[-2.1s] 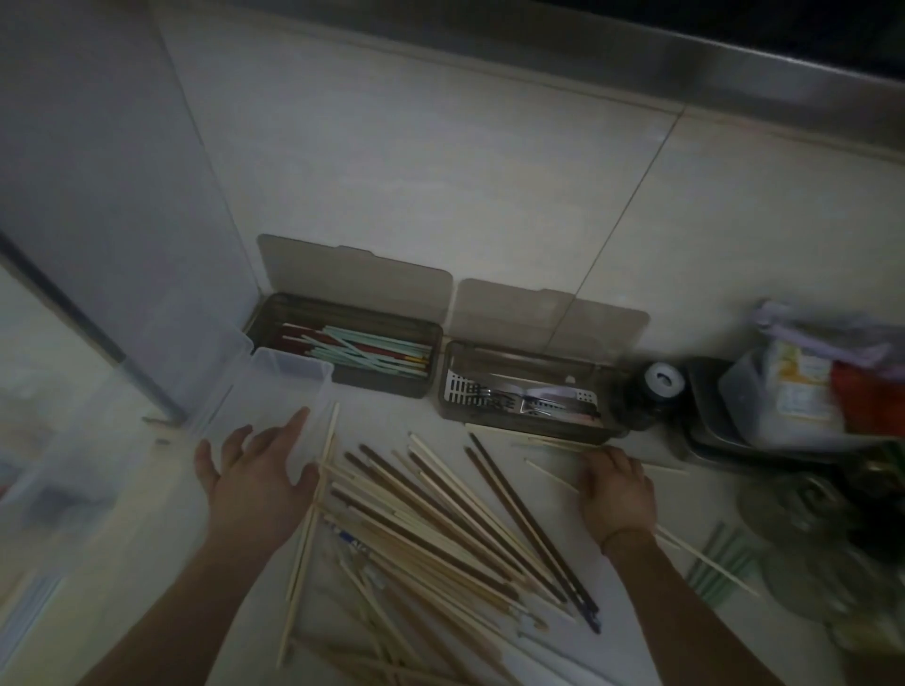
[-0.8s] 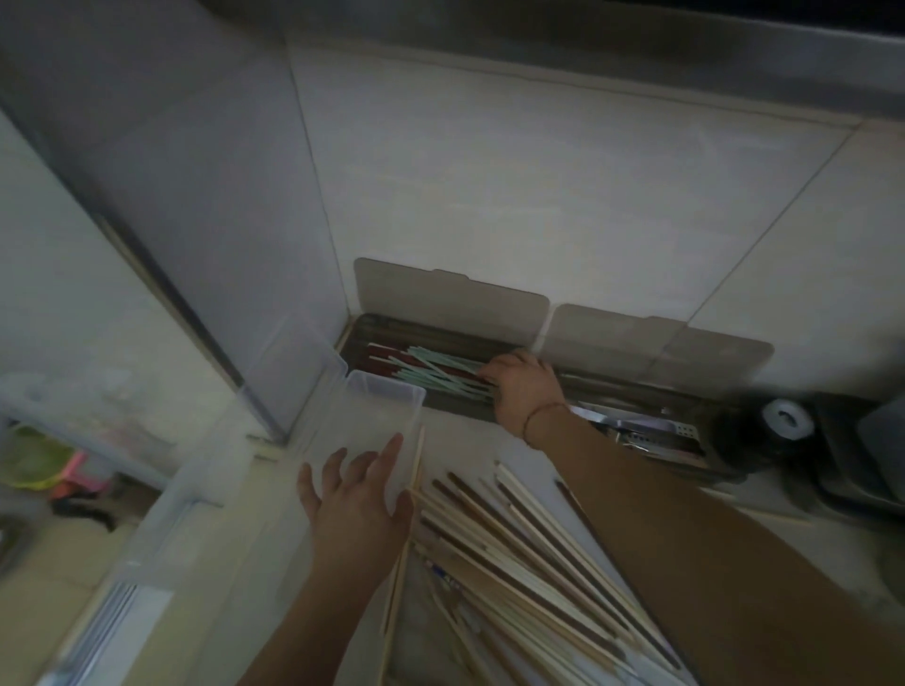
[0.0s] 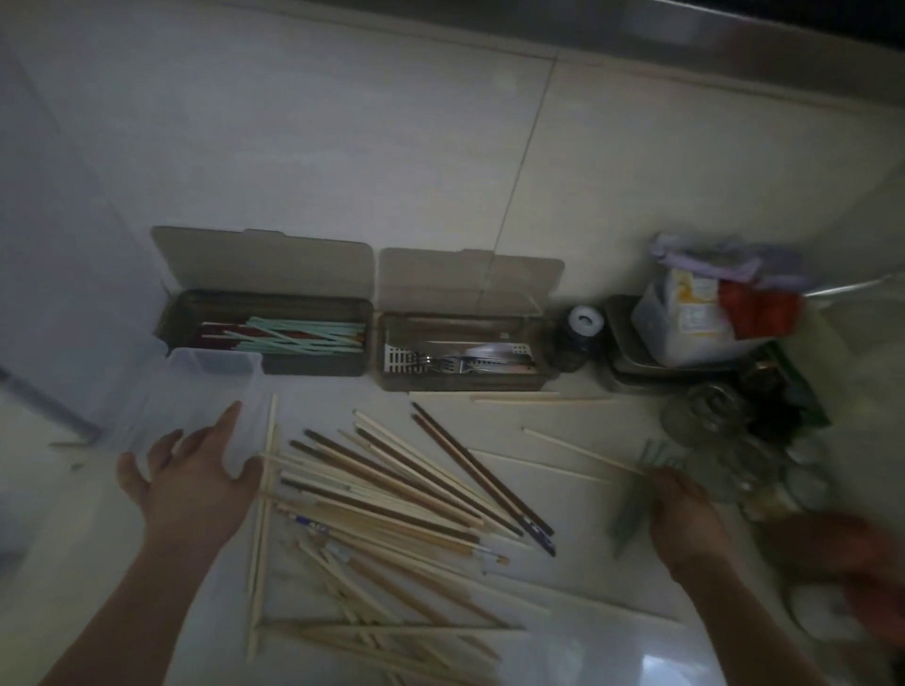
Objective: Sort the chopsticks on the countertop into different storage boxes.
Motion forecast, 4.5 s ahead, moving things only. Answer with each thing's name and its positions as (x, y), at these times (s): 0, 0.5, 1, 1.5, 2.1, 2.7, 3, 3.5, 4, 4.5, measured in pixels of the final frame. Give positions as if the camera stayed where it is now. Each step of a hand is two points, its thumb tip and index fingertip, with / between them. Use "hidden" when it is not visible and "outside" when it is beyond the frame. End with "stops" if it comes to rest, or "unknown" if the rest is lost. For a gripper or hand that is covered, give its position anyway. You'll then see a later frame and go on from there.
mint green chopstick: hidden hidden hidden hidden (563, 471) (294, 332) hidden hidden hidden hidden
mint green chopstick: hidden hidden hidden hidden hidden hidden hidden hidden (578, 553) (416, 359)
thin pale chopstick: (608, 461) (561, 438) (528, 440) stops
right hand: (660, 516)/(651, 484) (599, 460)/(590, 443) (630, 474)/(611, 447) (653, 529)/(638, 512) (559, 465)/(556, 461) (338, 343)/(308, 333) (362, 346)/(348, 344) (619, 526)/(602, 502) (617, 538)/(610, 531) (468, 399)/(444, 398)

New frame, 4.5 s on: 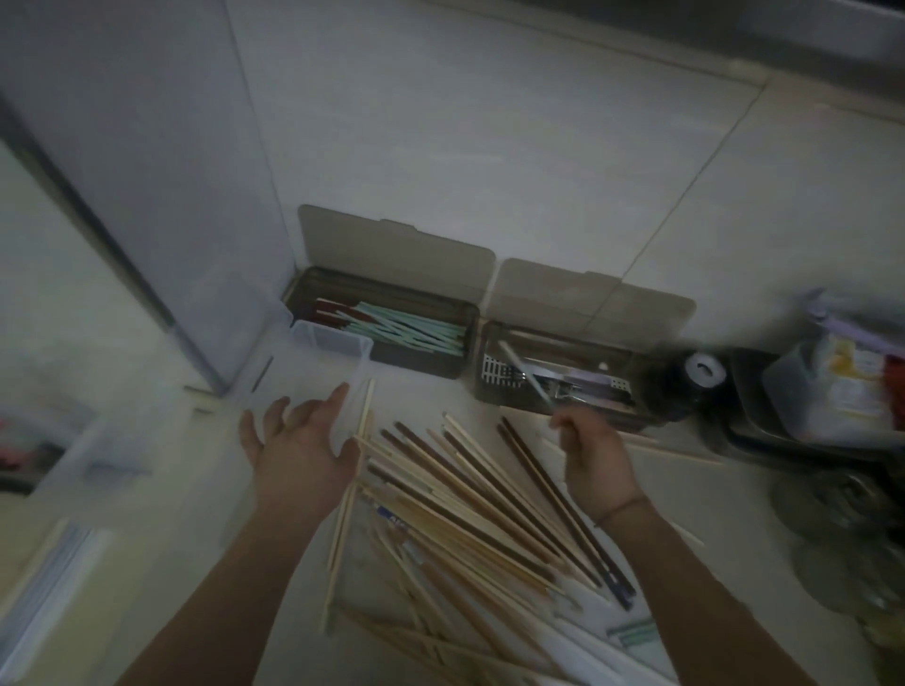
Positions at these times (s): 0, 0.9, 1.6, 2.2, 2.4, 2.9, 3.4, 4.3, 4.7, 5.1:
mint green chopstick: (532, 380) (423, 327) hidden hidden hidden hidden hidden hidden hidden hidden
mint green chopstick: hidden hidden (663, 625) (483, 355) (419, 325) (400, 307) hidden hidden hidden hidden
mint green chopstick: hidden hidden hidden hidden hidden hidden hidden (670, 599) (472, 348) (398, 317)
right hand: (572, 431)/(549, 425) (640, 473)/(628, 462) (716, 624)/(705, 616) (516, 384)/(512, 387) (453, 338)/(453, 341) (430, 327)/(430, 332) (574, 406)/(567, 405) (711, 584)/(702, 589) (510, 385)/(499, 387) (426, 339)/(423, 338)

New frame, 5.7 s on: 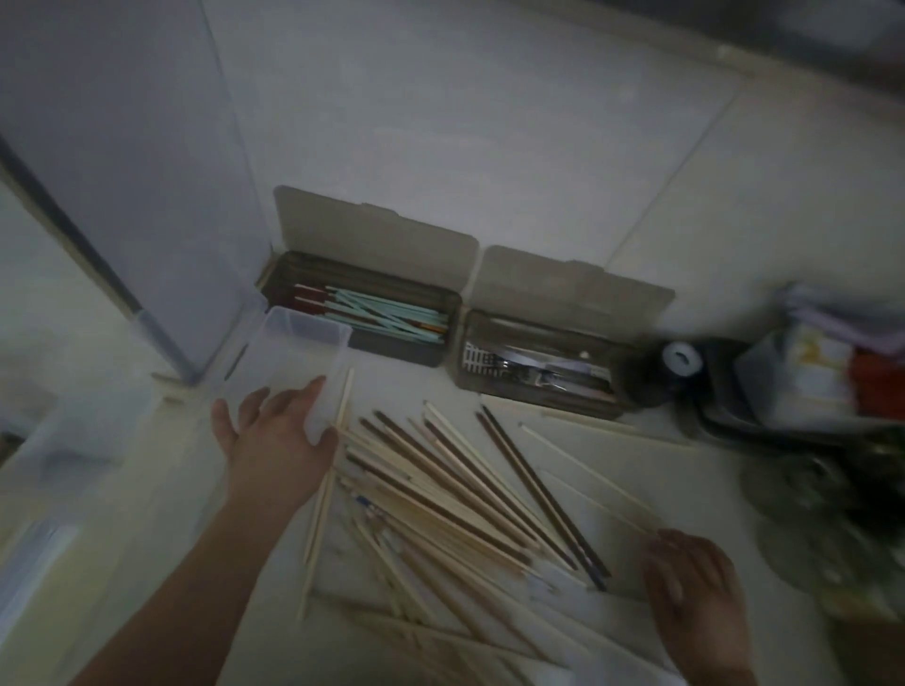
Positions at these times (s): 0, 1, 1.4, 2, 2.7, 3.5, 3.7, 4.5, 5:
mint green chopstick: hidden (407, 332) (365, 298) hidden hidden hidden hidden hidden hidden
tan wooden chopstick: (317, 535) (317, 535) (317, 535) (317, 512) (227, 564) (179, 444) (163, 445) stops
pale wooden chopstick: (330, 458) (330, 458) (330, 458) (330, 458) (330, 458) (330, 458) (321, 492) (315, 493) (248, 438)
clear plastic box with hinged lid: (280, 389) (280, 389) (280, 389) (280, 389) (280, 389) (205, 431) (173, 441) (187, 436) (168, 427)
left hand: (331, 434)/(315, 390) (336, 428)/(294, 365) (293, 490)/(286, 445) (273, 495)/(283, 456) (242, 498)/(266, 463) (102, 438)/(183, 412) (157, 471)/(192, 439) (131, 442)/(156, 385) (111, 429)/(125, 329)
right hand: (657, 553)/(655, 552) (465, 374)/(443, 371) (412, 315)/(401, 313) (304, 622)/(301, 587) (254, 672)/(241, 660) (187, 539)/(189, 520) (312, 507)/(316, 501) (306, 517)/(271, 517) (235, 462)/(244, 454)

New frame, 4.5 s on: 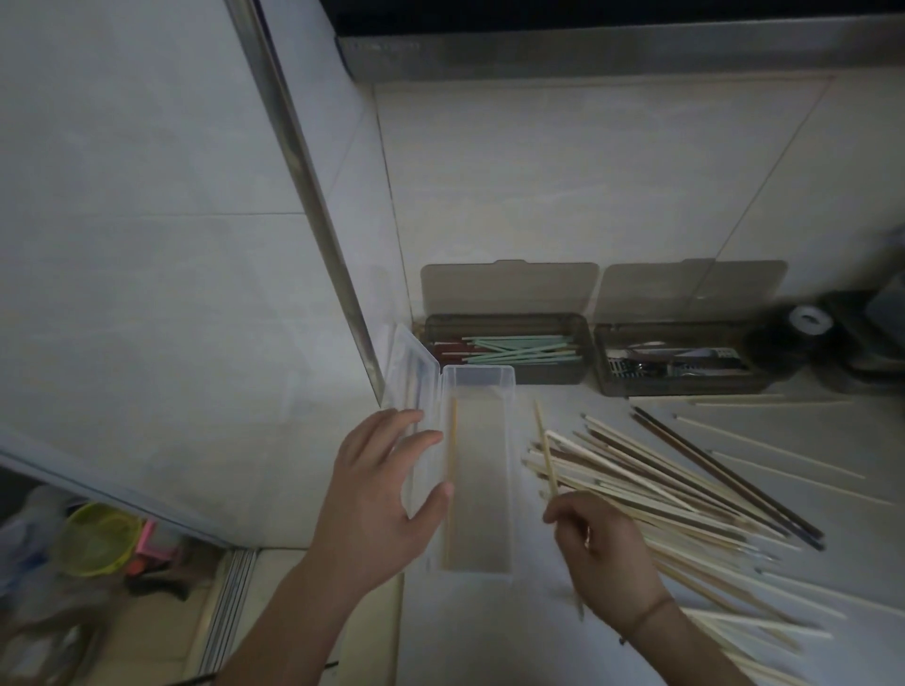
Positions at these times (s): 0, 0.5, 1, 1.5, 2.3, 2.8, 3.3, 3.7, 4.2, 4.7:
pale wooden chopstick: (557, 502) (462, 476) (469, 487) stops
pale wooden chopstick: hidden hidden (580, 505) (608, 462) (471, 482) (480, 487) stops
golden brown wooden chopstick: hidden hidden hidden hidden hidden hidden (688, 590) (529, 435) (493, 486) (529, 485)
clear plastic box with hinged lid: (478, 467) (477, 460) (483, 461) (486, 465) (483, 465) (486, 468) (493, 470) (487, 467) (494, 468) (511, 473)
left hand: (447, 478)/(438, 434) (445, 468)/(418, 395) (444, 464)/(424, 405) (446, 466)/(429, 409) (447, 467)/(429, 410) (450, 470)/(434, 415) (448, 474)/(436, 421) (446, 470)/(434, 416) (446, 473)/(434, 426) (464, 457)/(445, 411)
right hand: (563, 522)/(547, 523) (465, 496)/(462, 489) (575, 518)/(584, 504) (613, 478)/(609, 473) (472, 495)/(463, 476) (641, 562)/(634, 556) (640, 548)/(627, 531) (534, 403)/(513, 384) (484, 508)/(485, 494) (845, 588)/(833, 559)

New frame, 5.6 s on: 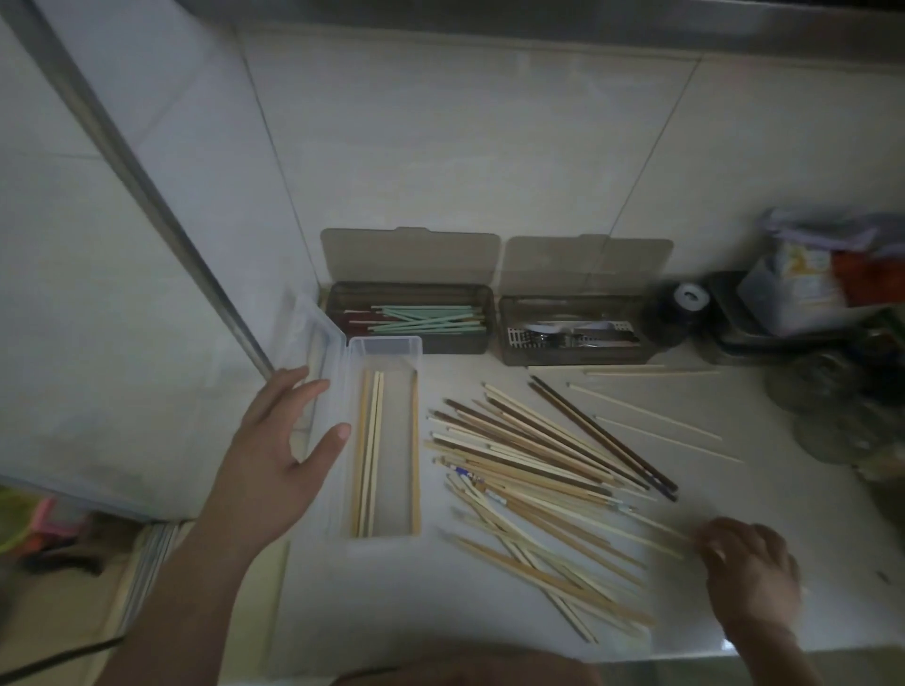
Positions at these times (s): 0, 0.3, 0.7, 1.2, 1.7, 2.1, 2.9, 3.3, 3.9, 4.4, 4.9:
thin pale chopstick: (714, 545) (623, 438) (385, 398) (380, 424) (388, 448) (380, 450) stops
light bamboo chopstick: hidden hidden hidden hidden hidden hidden hidden (540, 533) (517, 427) (380, 410) (383, 450)
left hand: (340, 426)/(327, 388) (340, 429)/(328, 388) (337, 426)/(326, 386) (340, 425)/(329, 385) (340, 427)/(327, 386) (336, 429)/(325, 388) (331, 431)/(321, 389) (329, 426)/(317, 387) (323, 427)/(316, 387) stops
right hand: (714, 556)/(711, 550) (624, 445)/(623, 439) (395, 410)/(381, 405) (370, 444)/(374, 423) (378, 506)/(362, 491) (534, 511)/(536, 515) (525, 539)/(531, 538) (525, 562)/(533, 546) (520, 409)/(508, 397) (379, 422)/(365, 407) (383, 477)/(375, 459)

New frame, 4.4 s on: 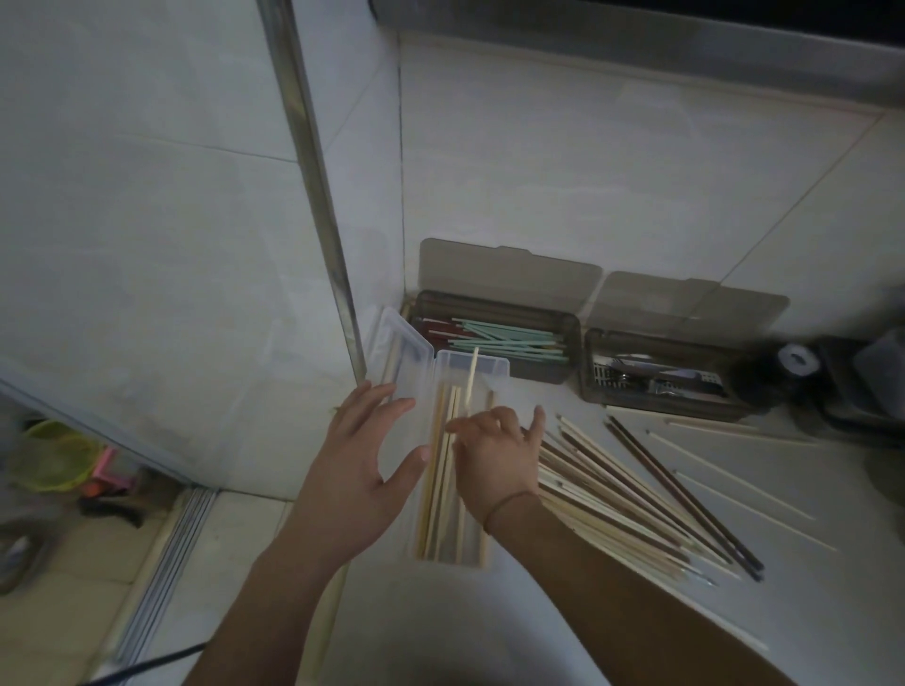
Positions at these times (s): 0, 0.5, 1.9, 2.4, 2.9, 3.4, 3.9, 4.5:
light bamboo chopstick: (465, 431) (462, 473) (462, 475) (462, 475) hidden hidden hidden hidden
light bamboo chopstick: hidden hidden (532, 416) (477, 455) (465, 476) stops
clear plastic box with hinged lid: (462, 458) (467, 456) (474, 465) (471, 463) (478, 463) (484, 464) stops
left hand: (424, 446)/(411, 400) (426, 447)/(412, 401) (443, 453)/(432, 404) (447, 453)/(436, 403) (450, 456)/(438, 405) (455, 453)/(442, 406) (465, 454)/(450, 409) (465, 458)/(452, 411)
right hand: (461, 443)/(447, 425) (458, 501)/(449, 479) (535, 407)/(524, 398) (473, 460)/(472, 441) (463, 527)/(473, 512) (585, 545)/(587, 525) (591, 606)/(597, 596) (599, 611)/(600, 593)

